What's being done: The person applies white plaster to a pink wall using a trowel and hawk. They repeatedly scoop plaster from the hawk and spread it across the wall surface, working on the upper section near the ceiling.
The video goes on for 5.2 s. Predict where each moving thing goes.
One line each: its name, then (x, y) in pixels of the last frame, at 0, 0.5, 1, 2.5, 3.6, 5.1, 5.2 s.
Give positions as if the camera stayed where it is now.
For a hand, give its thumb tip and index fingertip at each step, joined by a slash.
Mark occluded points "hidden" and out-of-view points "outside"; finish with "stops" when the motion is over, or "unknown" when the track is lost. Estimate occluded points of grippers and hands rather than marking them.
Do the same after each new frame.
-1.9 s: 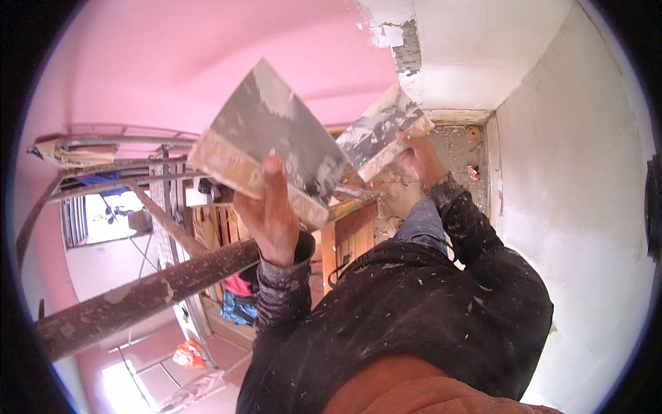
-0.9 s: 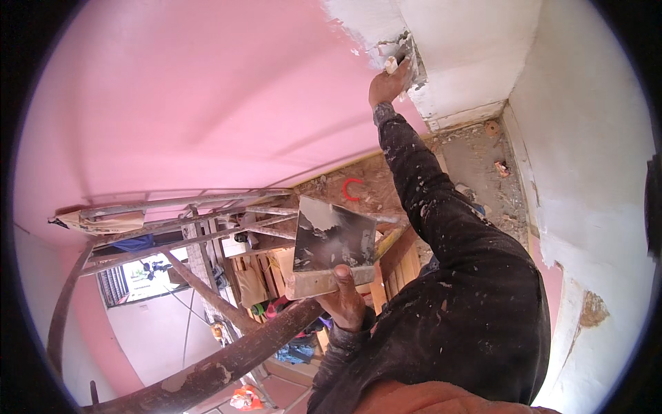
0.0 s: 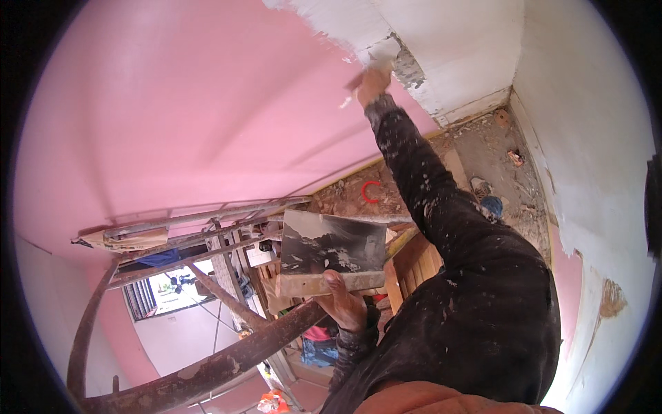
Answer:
wide steel plastering blade with wooden grip: (331, 254) (338, 243) (339, 242) (342, 259) (354, 246) (336, 217) (358, 215)
steel plastering blade with wooden grip: (370, 75) (346, 68) (359, 50) (372, 96) (358, 69) (367, 203) (380, 138)
left hand: (339, 274)/(311, 265) (337, 275)/(318, 262) (346, 275)/(320, 262) (353, 284)/(334, 272) (344, 267)/(340, 252) (343, 228)/(350, 208) (331, 224)/(337, 207)
right hand: (361, 65)/(364, 58) (325, 63)/(330, 53) (359, 57)/(355, 56) (366, 100)/(368, 92) (339, 63)/(365, 49) (415, 214)/(367, 234) (418, 154)/(374, 166)

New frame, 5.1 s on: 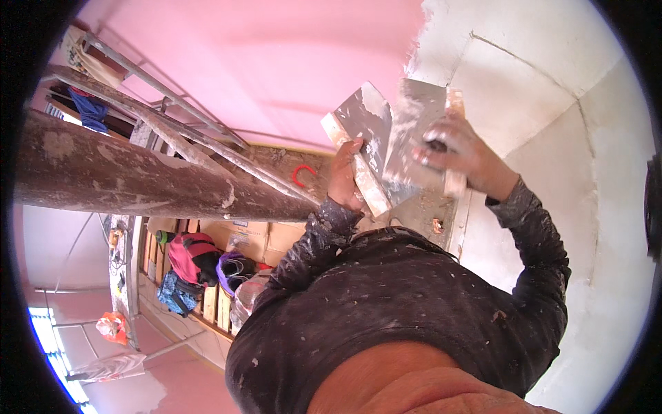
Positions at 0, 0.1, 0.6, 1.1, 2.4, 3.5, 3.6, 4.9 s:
wide steel plastering blade with wooden grip: (362, 140) (383, 148) (399, 126) (350, 148) (350, 179) (349, 168) (348, 169) (434, 135)
steel plastering blade with wooden grip: (424, 135) (444, 114) (450, 138) (430, 141) (377, 104) (423, 71) (425, 76) (466, 165)
left hand: (364, 150)/(374, 142) (358, 141)/(370, 133) (401, 139)/(405, 120) (355, 165)/(344, 152) (353, 197)/(340, 182) (342, 194)/(352, 180) (342, 194)/(350, 179) (425, 146)/(432, 135)
right hand: (439, 163)/(417, 150) (451, 138)/(434, 122) (456, 115)/(444, 108) (437, 145)/(435, 140) (369, 100)/(383, 101) (425, 66)/(421, 67) (426, 76)/(423, 76) (476, 131)/(465, 127)

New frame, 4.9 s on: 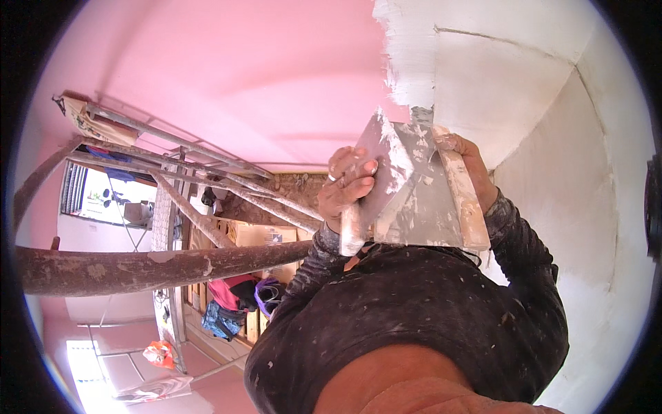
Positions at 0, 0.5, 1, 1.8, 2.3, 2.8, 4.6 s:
wide steel plastering blade with wooden grip: (379, 174) (333, 198) (324, 215) (324, 213) (332, 209) (320, 221) (325, 220)
steel plastering blade with wooden grip: (437, 188) (416, 149) (394, 123) (395, 88) (387, 93) (385, 108) (384, 60)
left hand: (375, 185)/(373, 177) (340, 213)/(337, 208) (333, 221)/(325, 214) (331, 228)/(322, 220) (334, 222)/(327, 213) (326, 233)/(318, 220) (329, 237)/(321, 226)
right hand: (441, 148)/(430, 145) (423, 152)/(420, 146) (397, 128)/(406, 117) (392, 93)/(395, 82) (385, 90)/(390, 87) (389, 104)/(395, 98) (390, 53)/(399, 54)

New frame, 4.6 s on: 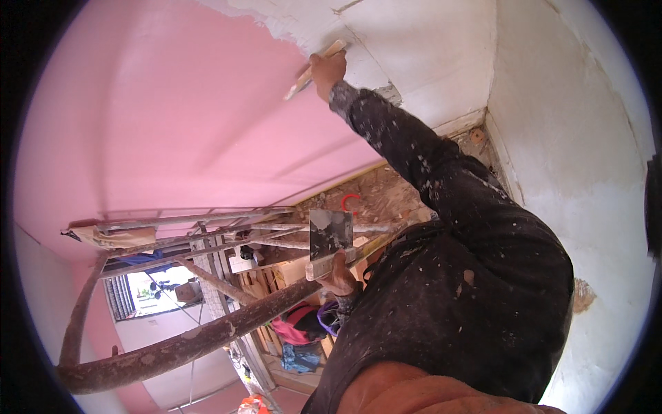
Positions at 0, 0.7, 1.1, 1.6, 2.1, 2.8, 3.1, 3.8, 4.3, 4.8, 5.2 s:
wide steel plastering blade with wooden grip: (331, 242) (330, 244) (333, 236) (357, 203) (352, 184) (293, 167) (328, 220) (331, 251) (332, 242) (335, 249) (337, 245)
steel plastering blade with wooden grip: (316, 68) (352, 97) (343, 68) (377, 177) (419, 119) (392, 133) (370, 115) (343, 122) (273, 70) (354, 114) (340, 94)
left hand: (341, 255)/(330, 249) (337, 255)/(328, 249) (340, 249)/(326, 238) (334, 206)/(340, 193) (333, 191)/(335, 181) (305, 183)/(289, 176) (331, 230)/(315, 219) (334, 261)/(321, 252) (333, 256)/(316, 245) (334, 259)/(321, 250) (336, 257)/(324, 246)
right hand: (316, 59)/(326, 54) (349, 102)/(354, 89) (332, 59)/(338, 57) (406, 205)/(377, 193) (431, 138)/(404, 128) (406, 143)/(399, 131) (374, 129)/(376, 113) (343, 126)/(344, 117) (281, 80)/(281, 75) (351, 119)/(354, 111) (336, 100)/(337, 87)

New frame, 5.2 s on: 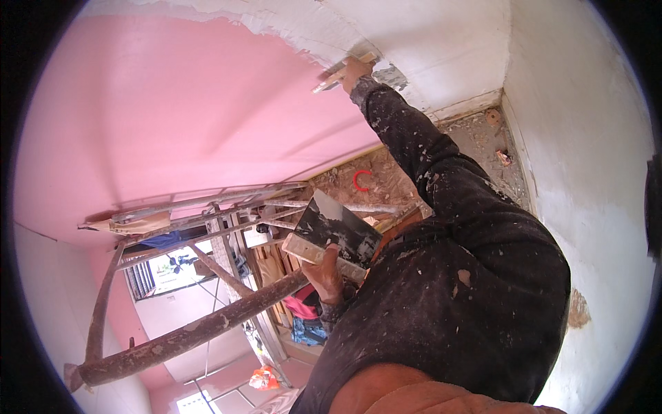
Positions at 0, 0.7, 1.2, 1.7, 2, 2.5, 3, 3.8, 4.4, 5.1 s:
wide steel plastering blade with wooden grip: (333, 234) (330, 238) (336, 214) (355, 202) (342, 218) (332, 216) (328, 225) (355, 212) (310, 200) (350, 223)
steel plastering blade with wooden grip: (346, 71) (310, 41) (291, 53) (409, 112) (384, 98) (366, 58) (333, 45) (331, 172) (415, 184) (404, 113)
left hand: (332, 247)/(321, 235) (329, 251)/(319, 238) (323, 224)/(322, 211) (338, 204)/(344, 186) (325, 218)/(329, 199) (318, 224)/(321, 202) (315, 230)/(316, 211) (327, 204)/(332, 187) (327, 197)/(307, 187) (357, 237)/(352, 235)
right hand: (341, 78)/(343, 64) (305, 51)/(306, 42) (317, 72)/(296, 52) (416, 131)/(398, 126) (389, 106)/(390, 84) (354, 62)/(356, 56) (326, 52)/(329, 47) (357, 191)/(329, 189) (413, 140)/(398, 144) (402, 117)/(401, 103)

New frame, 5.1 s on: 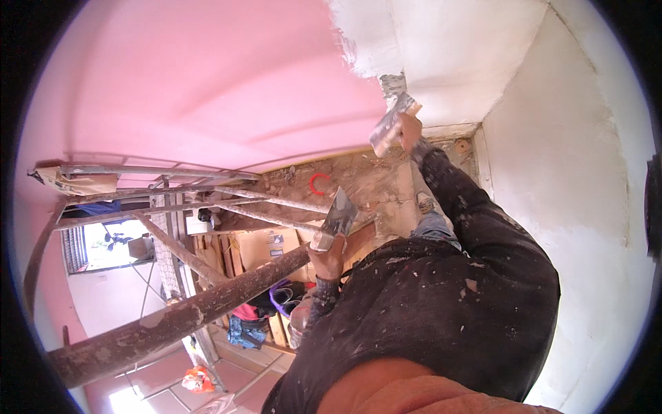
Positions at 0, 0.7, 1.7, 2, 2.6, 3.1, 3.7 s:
wide steel plastering blade with wooden grip: (335, 220) (351, 218) (458, 304) (471, 307) (450, 259) (447, 253) (445, 252)
steel plastering blade with wooden grip: (395, 124) (365, 150) (383, 240) (376, 303) (398, 290) (402, 285) (408, 276)
left hand: (341, 237)/(335, 234) (358, 230)/(354, 222) (457, 297)/(455, 302) (468, 304)/(473, 303) (456, 263)/(452, 260) (453, 256)/(449, 251) (452, 256)/(448, 250)
right hand: (392, 127)/(394, 114) (368, 161)/(373, 157) (386, 232)/(382, 224) (378, 302)/(374, 295) (400, 288)/(402, 292) (404, 280)/(408, 285) (402, 274)/(403, 277)

